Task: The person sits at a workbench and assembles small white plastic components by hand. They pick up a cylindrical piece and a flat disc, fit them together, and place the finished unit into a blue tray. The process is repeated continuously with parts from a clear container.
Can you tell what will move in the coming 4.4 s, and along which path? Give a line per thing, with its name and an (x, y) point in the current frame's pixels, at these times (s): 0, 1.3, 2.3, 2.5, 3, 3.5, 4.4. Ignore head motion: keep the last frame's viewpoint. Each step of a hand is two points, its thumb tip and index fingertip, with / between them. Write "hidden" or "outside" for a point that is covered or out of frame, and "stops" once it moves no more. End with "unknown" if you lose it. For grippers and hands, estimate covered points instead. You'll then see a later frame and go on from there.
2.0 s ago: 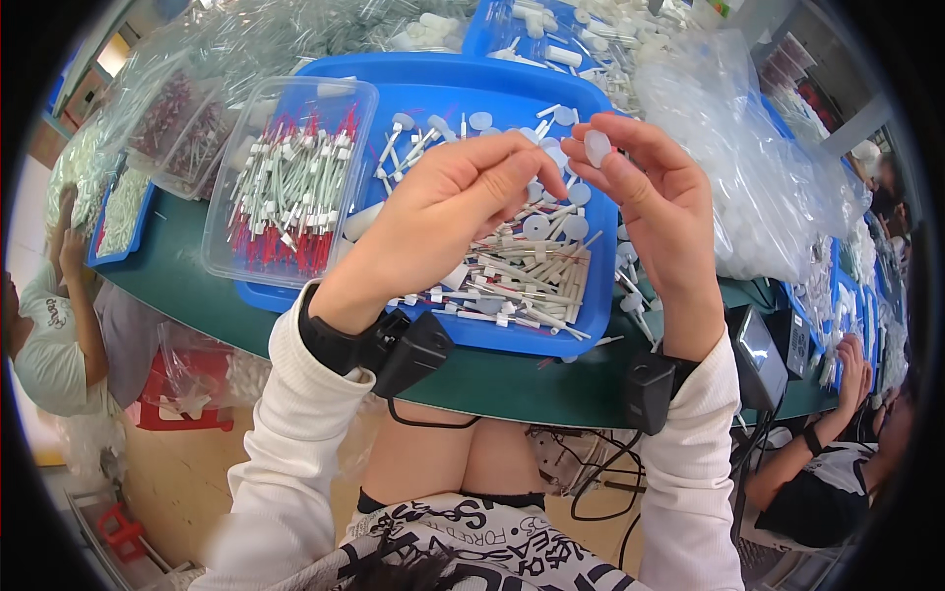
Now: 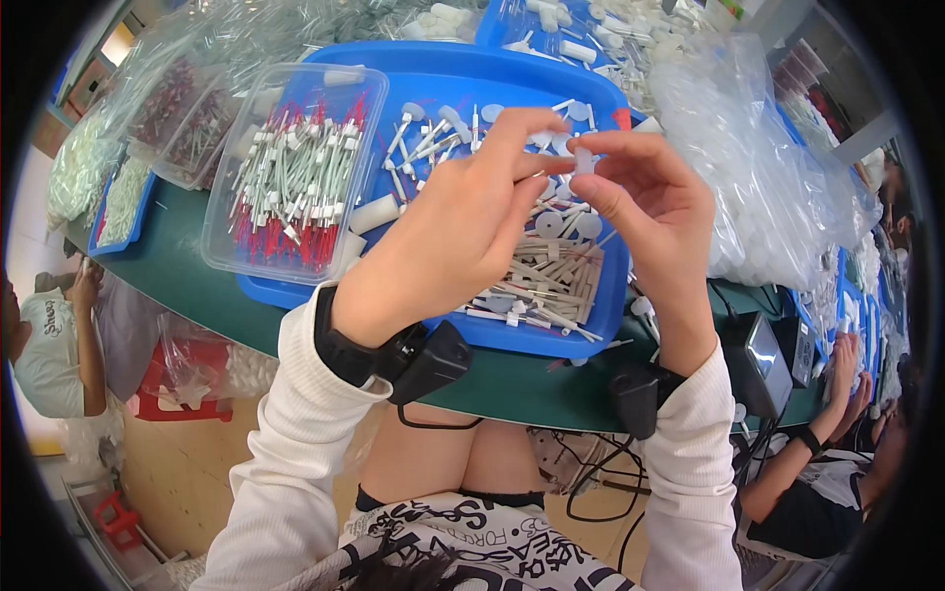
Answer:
translucent plastic disc: (583, 161) (560, 182) hidden hidden hidden hidden hidden
translucent plastic disc: hidden hidden hidden (576, 177) (598, 158) (599, 153) (570, 172)
white rod with red wire: hidden hidden (543, 229) (512, 111) (544, 183) (531, 156) hidden
left hand: (538, 171)/(563, 152) (506, 186)/(538, 179) (531, 235)/(530, 214) (531, 152)/(522, 146) (537, 191)/(547, 175) (538, 154)/(546, 176) (544, 190)/(535, 190)
right hand: (578, 185)/(581, 147) (560, 201)/(562, 177) (570, 227)/(567, 209) (579, 186)/(585, 167) (620, 156)/(600, 130) (616, 155)/(586, 132) (574, 190)/(567, 152)

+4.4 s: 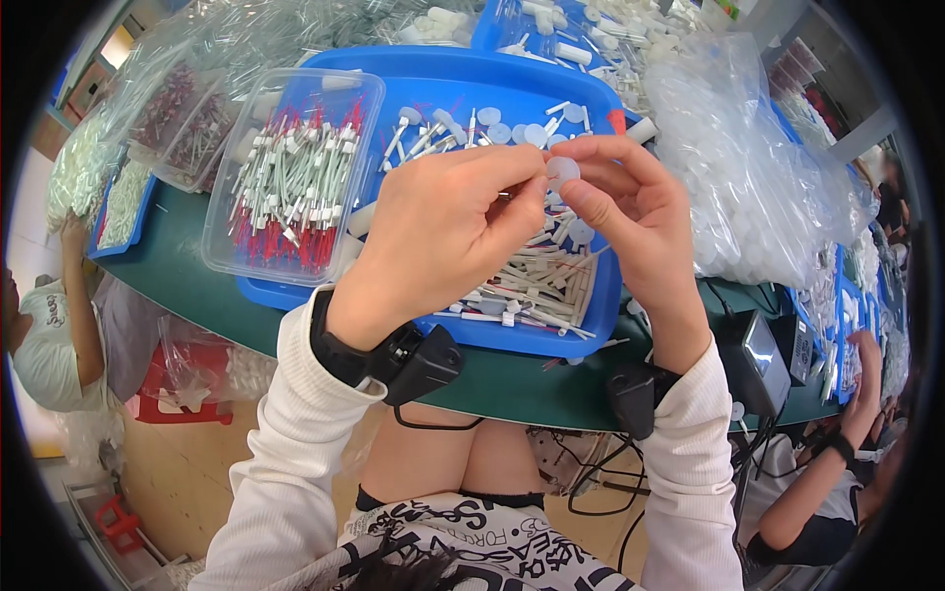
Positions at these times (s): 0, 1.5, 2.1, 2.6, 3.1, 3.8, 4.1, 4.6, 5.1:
translucent plastic disc: hidden hidden hidden hidden (580, 227) (584, 159) (587, 168) (561, 185) (586, 168)
white rod with red wire: hidden hidden hidden hidden hidden (521, 161) (528, 154) (523, 199) (532, 183)
left hand: (537, 191)/(528, 192) (500, 182)/(530, 169) (508, 183)/(540, 167) (511, 235)/(516, 222) (463, 230)/(469, 218) (518, 147)/(526, 144) (516, 150)/(516, 144) (526, 228)/(557, 168) (538, 193)/(553, 154)
right hand: (567, 191)/(560, 154) (562, 200)/(561, 165) (560, 193)/(557, 162) (593, 178)/(597, 154) (584, 238)/(598, 221) (598, 164)/(570, 138) (608, 151)/(567, 144) (561, 196)/(555, 177) (607, 157)/(586, 141)

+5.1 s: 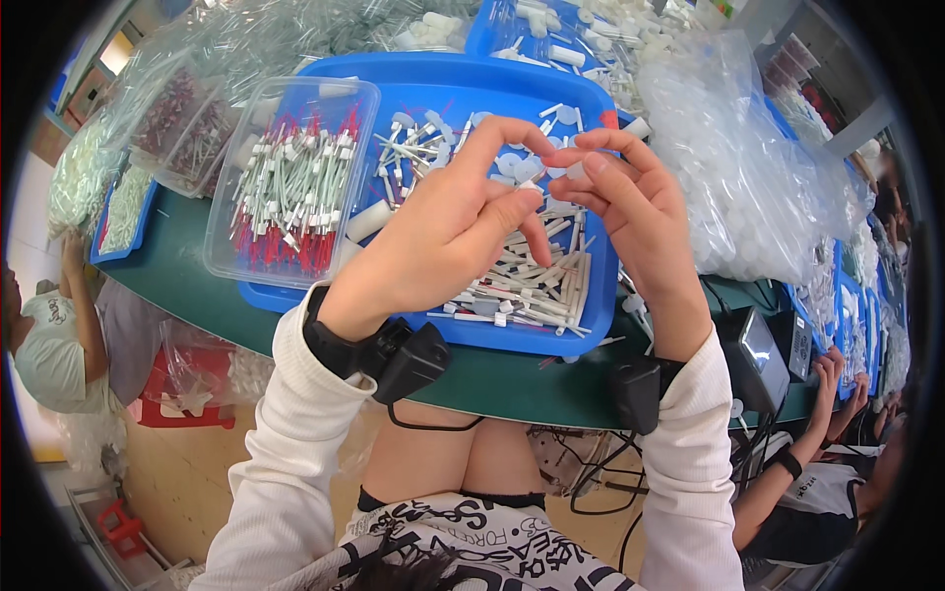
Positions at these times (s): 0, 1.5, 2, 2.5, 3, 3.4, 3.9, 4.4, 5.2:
translucent plastic disc: (577, 168) hidden (569, 177) (577, 167) (559, 179) (561, 182) (556, 183) (551, 188) (548, 189)
white rod with red wire: (524, 185) (517, 161) (511, 159) (518, 165) hidden hidden hidden (515, 184) (534, 193)
left hand: (530, 194)/(544, 156) (520, 173)/(506, 173) (514, 171)/(528, 165) (531, 170)/(545, 174) (510, 185)/(518, 172) (523, 193)/(531, 181) (517, 190)/(525, 178) (507, 183)/(526, 141) (503, 195)/(529, 182)
right hand: (598, 157)/(577, 142) (565, 194)/(555, 161) (566, 192)/(575, 149) (578, 186)/(578, 139) (559, 201)/(560, 158) (563, 203)/(559, 164) (559, 208)/(554, 165) (552, 213)/(551, 171) (550, 207)/(544, 178)

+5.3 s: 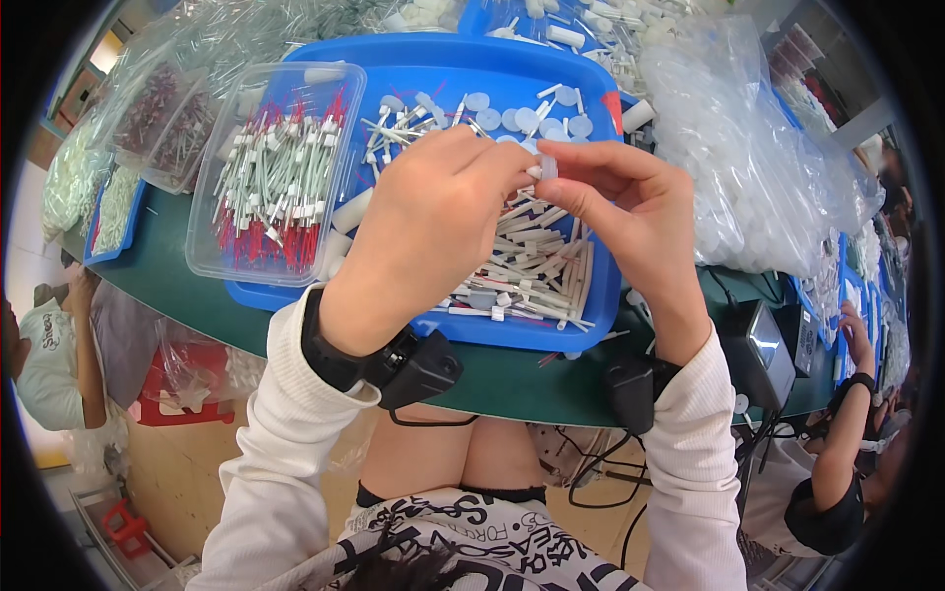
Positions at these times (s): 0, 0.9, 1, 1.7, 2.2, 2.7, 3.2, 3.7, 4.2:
translucent plastic disc: hidden hidden (557, 153) (599, 127) (561, 145) (544, 157) (558, 155) stops
white rod with red wire: hidden (518, 154) (505, 159) (490, 169) (468, 170) (480, 168) (528, 155) (532, 157) (537, 155)
left hand: (504, 174)/(523, 164) (501, 123)/(535, 117) (492, 114)/(525, 105) (535, 169)/(530, 170) (520, 157)/(524, 148) (515, 172)/(524, 149) (496, 166)/(515, 154) (489, 169)/(522, 149) (484, 171)/(524, 154)
right hand: (550, 188)/(545, 158) (548, 192)/(551, 171) (564, 179)/(570, 156) (607, 139)/(603, 118) (582, 155)/(551, 114) (552, 181)/(547, 136) (563, 175)/(560, 140) (561, 179)/(551, 144) (560, 177)/(554, 149)

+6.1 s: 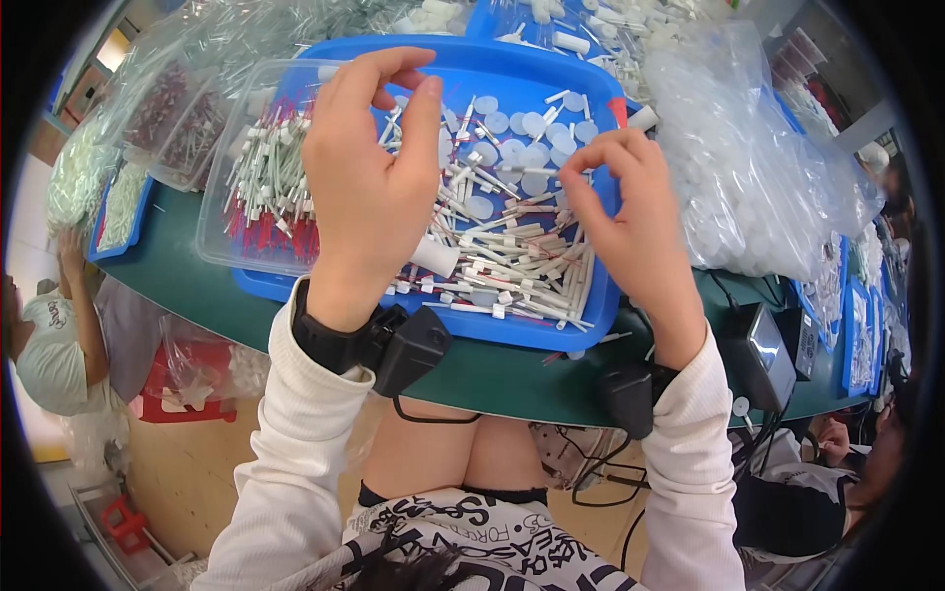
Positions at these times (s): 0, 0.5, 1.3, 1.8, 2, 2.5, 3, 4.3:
translucent plastic disc: hidden hidden (581, 168) (596, 131) (574, 149) (567, 158) (552, 177) (556, 168)
white rod with red wire: hidden (542, 130) (532, 178) (524, 166) (512, 161) (482, 177) (496, 190) (480, 180)
left hand: (432, 95)/(420, 59) (497, 121)/(517, 88) (530, 155)/(549, 181) (545, 172)/(554, 185) (539, 171)/(549, 184) (534, 177)/(541, 187) (518, 188)/(516, 186) (512, 171)/(512, 164)
right hand: (571, 181)/(578, 171) (573, 167)/(567, 166) (591, 180)/(587, 152) (597, 150)/(595, 117) (597, 156)/(580, 120) (575, 171)/(560, 132) (554, 200)/(554, 159) (556, 190)/(557, 149)

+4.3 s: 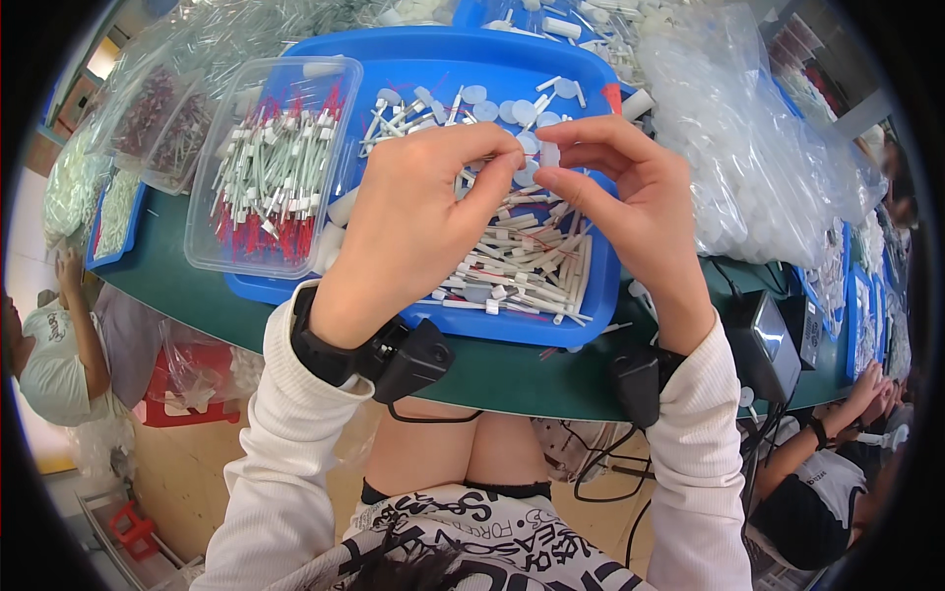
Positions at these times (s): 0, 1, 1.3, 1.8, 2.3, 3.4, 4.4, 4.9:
white rod with red wire: (471, 171) (472, 171) (471, 173) (491, 174) (476, 171) (514, 156) (528, 157) (536, 158)
left hand: (503, 161)/(504, 154) (514, 169)/(518, 161) (513, 171)/(515, 169) (508, 172)/(515, 165) (503, 171)/(509, 156) (488, 155)/(501, 135) (508, 171)/(530, 162) (516, 159)/(531, 148)
right hand: (549, 179)/(549, 137) (547, 180)/(543, 136) (544, 185)/(541, 138) (544, 188)/(548, 143) (542, 190)/(549, 147) (553, 183)/(552, 145) (551, 187)/(547, 164) (554, 159)/(543, 141)

